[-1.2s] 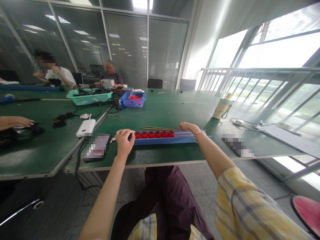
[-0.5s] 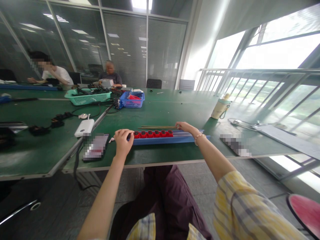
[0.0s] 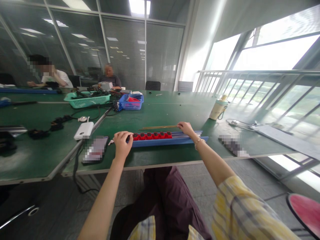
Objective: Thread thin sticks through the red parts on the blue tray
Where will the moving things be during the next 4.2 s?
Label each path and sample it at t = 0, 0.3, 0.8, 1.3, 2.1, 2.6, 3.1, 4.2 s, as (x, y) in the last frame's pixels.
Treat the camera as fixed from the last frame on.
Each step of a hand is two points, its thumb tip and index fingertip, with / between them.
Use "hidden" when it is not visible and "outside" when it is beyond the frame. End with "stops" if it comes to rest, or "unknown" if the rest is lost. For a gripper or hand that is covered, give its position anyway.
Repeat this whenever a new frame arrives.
thin brass-colored stick: (161, 127) (162, 117) (157, 130) (159, 133) (159, 133) (160, 133) (161, 132) (158, 133)
thin brass-colored stick: (159, 128) (161, 117) (159, 125) (159, 129) (160, 128) (161, 129) (161, 130) (157, 129)
right hand: (178, 126)/(177, 127) (183, 120)/(181, 122) (182, 131)/(180, 132) (181, 132)/(179, 133) (182, 132)/(180, 133) (182, 132)/(180, 134) (182, 132)/(180, 134) (179, 131)/(177, 133)

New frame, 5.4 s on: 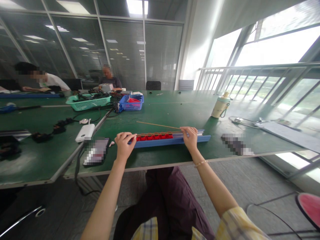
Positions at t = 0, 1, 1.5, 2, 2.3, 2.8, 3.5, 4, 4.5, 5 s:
thin brass-colored stick: (158, 125) (156, 132) (157, 132) stops
right hand: (183, 129)/(180, 130) (178, 131)/(175, 131) (181, 130)/(178, 130) (190, 128)/(186, 128) stops

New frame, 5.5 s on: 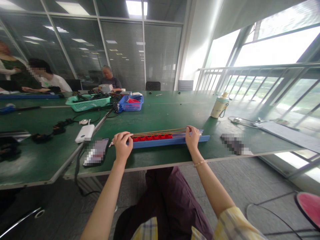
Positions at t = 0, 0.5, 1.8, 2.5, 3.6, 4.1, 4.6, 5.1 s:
thin brass-colored stick: (158, 131) (159, 131) (162, 126) (165, 126) (164, 129) stops

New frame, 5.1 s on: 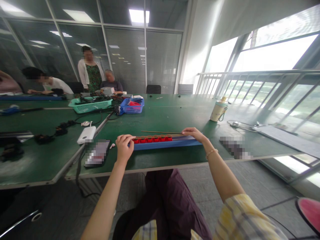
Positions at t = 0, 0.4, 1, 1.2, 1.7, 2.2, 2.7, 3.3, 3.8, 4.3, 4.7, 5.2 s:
right hand: (183, 134)/(182, 134) (183, 132)/(183, 135) (190, 124)/(190, 130) (193, 123)/(193, 129) (188, 126)/(188, 130) (186, 132)/(183, 132) (186, 134)/(183, 135) (187, 134)/(183, 134) (186, 133)/(182, 133) (185, 128)/(183, 130) (183, 132)/(182, 133) (184, 131)/(184, 134)

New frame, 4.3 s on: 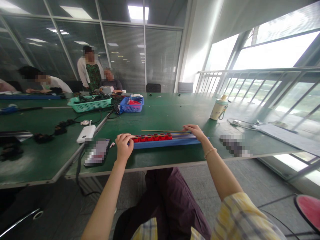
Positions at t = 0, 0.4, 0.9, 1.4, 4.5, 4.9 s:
right hand: (185, 127)/(183, 128) (183, 130)/(182, 132) (184, 130)/(184, 133) (190, 123)/(190, 128) (184, 133)/(184, 132) (183, 134)/(184, 133)

